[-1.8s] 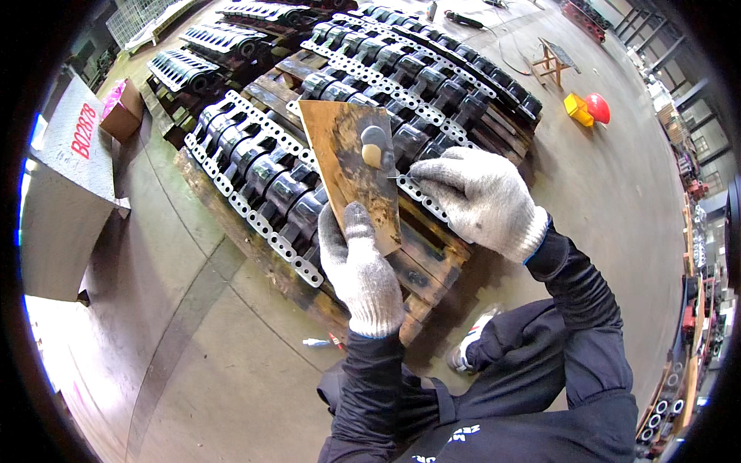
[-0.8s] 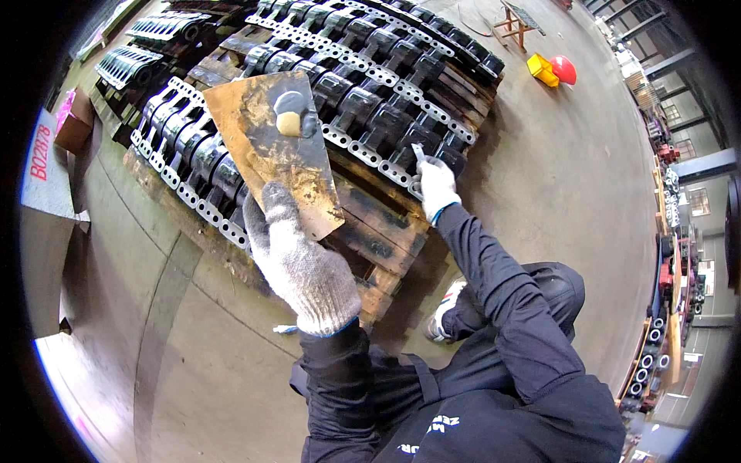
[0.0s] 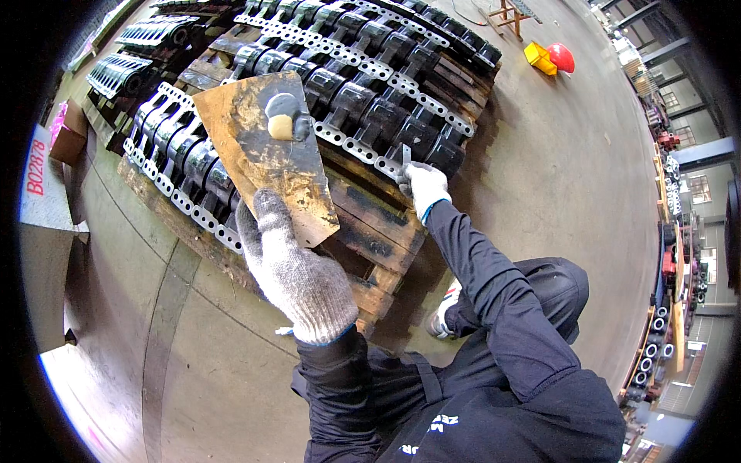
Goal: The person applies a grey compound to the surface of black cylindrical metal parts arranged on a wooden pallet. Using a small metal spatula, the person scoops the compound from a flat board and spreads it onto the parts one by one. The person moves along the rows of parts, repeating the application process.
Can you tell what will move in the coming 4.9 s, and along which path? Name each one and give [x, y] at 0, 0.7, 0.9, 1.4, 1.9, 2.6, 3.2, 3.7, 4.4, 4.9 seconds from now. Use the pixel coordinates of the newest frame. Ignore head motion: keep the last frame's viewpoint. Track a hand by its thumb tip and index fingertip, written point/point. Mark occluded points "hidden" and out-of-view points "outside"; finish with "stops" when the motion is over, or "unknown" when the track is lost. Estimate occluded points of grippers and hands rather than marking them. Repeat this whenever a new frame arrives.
stained flat mixing board: [273, 150] [277, 151] [276, 152] [279, 150] [279, 152] [288, 152] [266, 151] [272, 153] stops
small metal spatula: [406, 156] [407, 156] [405, 157] [409, 156] [354, 128] [339, 139] [396, 136] [413, 150] stops
left hand: [257, 199]/[261, 184] [262, 198]/[264, 185] [259, 199]/[268, 184] [264, 195]/[266, 184] [259, 192]/[272, 172] [269, 191]/[285, 171] [243, 200]/[257, 176] [248, 198]/[265, 177] [249, 203]/[264, 184] [247, 205]/[268, 184]
right hand: [406, 168]/[404, 165] [408, 168]/[405, 166] [408, 170]/[405, 169] [409, 168]/[407, 166] [377, 140]/[366, 139] [357, 147]/[347, 142] [403, 143]/[404, 140] [423, 158]/[426, 152] [416, 148]/[421, 148] [412, 153]/[417, 152]

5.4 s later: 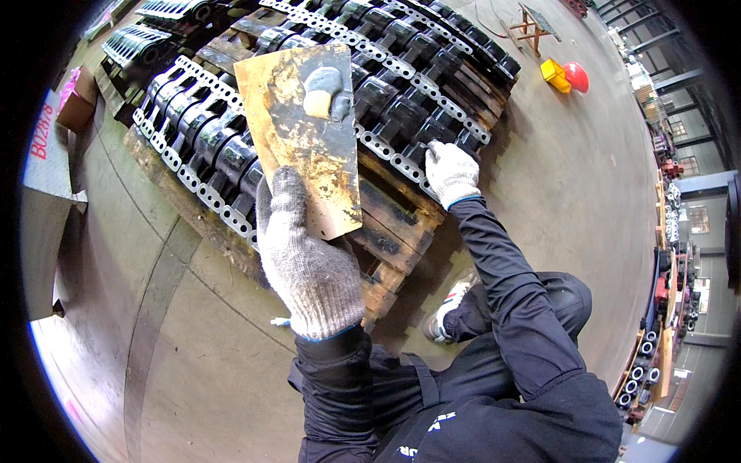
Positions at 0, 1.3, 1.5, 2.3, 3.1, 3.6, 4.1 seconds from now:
left hand: [275, 181]/[290, 166] [278, 178]/[298, 160] [275, 181]/[298, 162] [280, 178]/[303, 159] stops
right hand: [428, 151]/[432, 151] [415, 173]/[422, 147] [411, 177]/[422, 148] [413, 174]/[422, 147] [423, 163]/[427, 150] [426, 155]/[428, 151] [431, 152]/[432, 147]

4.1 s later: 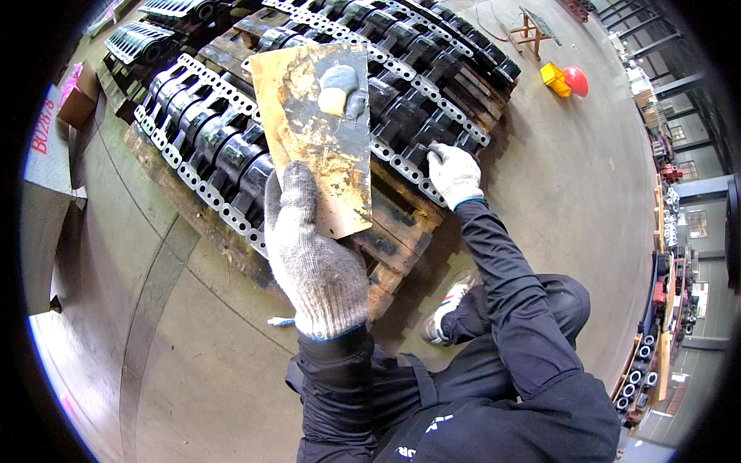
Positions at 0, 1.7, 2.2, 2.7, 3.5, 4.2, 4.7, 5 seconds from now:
left hand: [290, 172]/[299, 158] [292, 170]/[301, 157] [291, 170]/[300, 156] [283, 171]/[299, 156] [288, 172]/[309, 155] [296, 168]/[313, 154] [291, 169]/[313, 153] [298, 169]/[309, 159]
right hand: [433, 154]/[434, 150] [437, 147]/[438, 145] [441, 149]/[442, 147] [438, 145]/[438, 134] [441, 151]/[442, 145] [433, 161]/[433, 155] stops

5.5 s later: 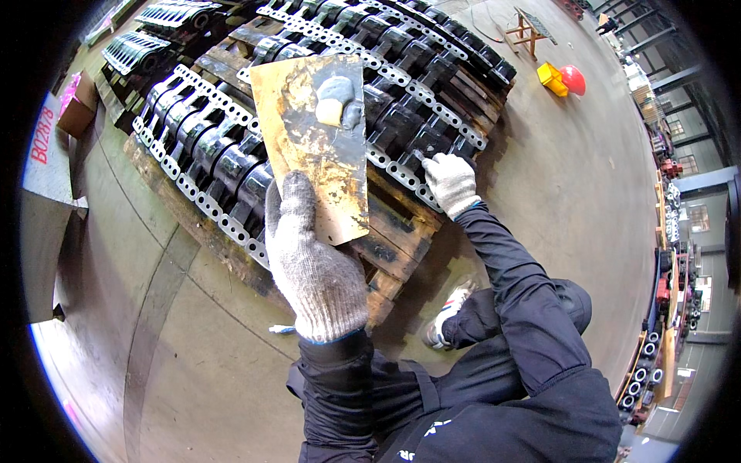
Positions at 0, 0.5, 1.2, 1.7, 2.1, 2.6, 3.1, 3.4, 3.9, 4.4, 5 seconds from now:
left hand: [292, 181]/[300, 164] [291, 184]/[295, 169] [288, 181]/[297, 165] [286, 180]/[295, 162] [283, 182]/[296, 166] [281, 182]/[290, 167] [286, 180]/[294, 166] [288, 182]/[295, 166] [289, 183]/[298, 167] [286, 182]/[297, 166] [306, 177]/[318, 154]
right hand: [429, 171]/[427, 166] [432, 164]/[431, 158] [434, 165]/[435, 160] [436, 162]/[440, 156] [426, 170]/[426, 163] [433, 160]/[435, 154] [436, 153]/[433, 152] [435, 151]/[431, 150] [433, 153]/[428, 152] [435, 153]/[431, 151] [452, 81]/[450, 73]

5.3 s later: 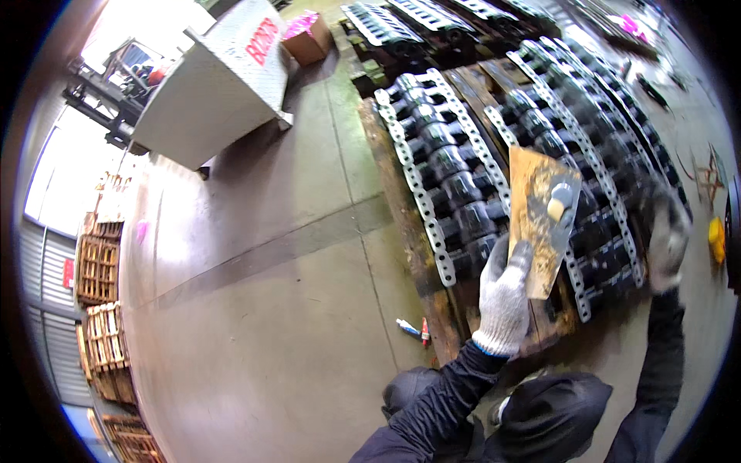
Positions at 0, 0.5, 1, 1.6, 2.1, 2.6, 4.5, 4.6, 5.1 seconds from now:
stained flat mixing board: [541, 216] [412, 357] hidden [40, 235] hidden [56, 159] outside outside outside
left hand: [523, 244]/[530, 235] [376, 400]/[376, 378] unknown
right hand: [659, 195]/[653, 184] [664, 280]/[655, 274] unknown

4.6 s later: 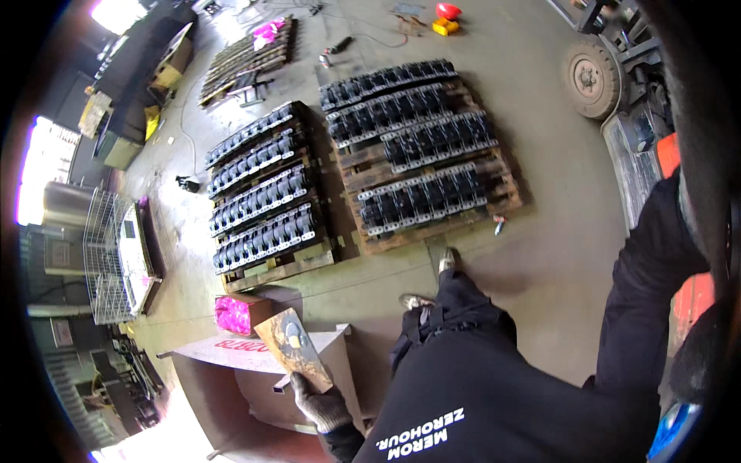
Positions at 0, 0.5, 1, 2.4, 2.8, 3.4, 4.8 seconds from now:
stained flat mixing board: [293, 348] [297, 334] [301, 357] [245, 345] [232, 334] [204, 307] [213, 238]
small metal spatula: hidden hidden hidden hidden [402, 220] [320, 214] [353, 166]
left hand: [291, 377]/[296, 363] [292, 371]/[302, 353] [301, 384]/[308, 366] [246, 364]/[250, 356] [228, 352]/[235, 343] [199, 321]/[205, 319] [203, 249]/[215, 250]

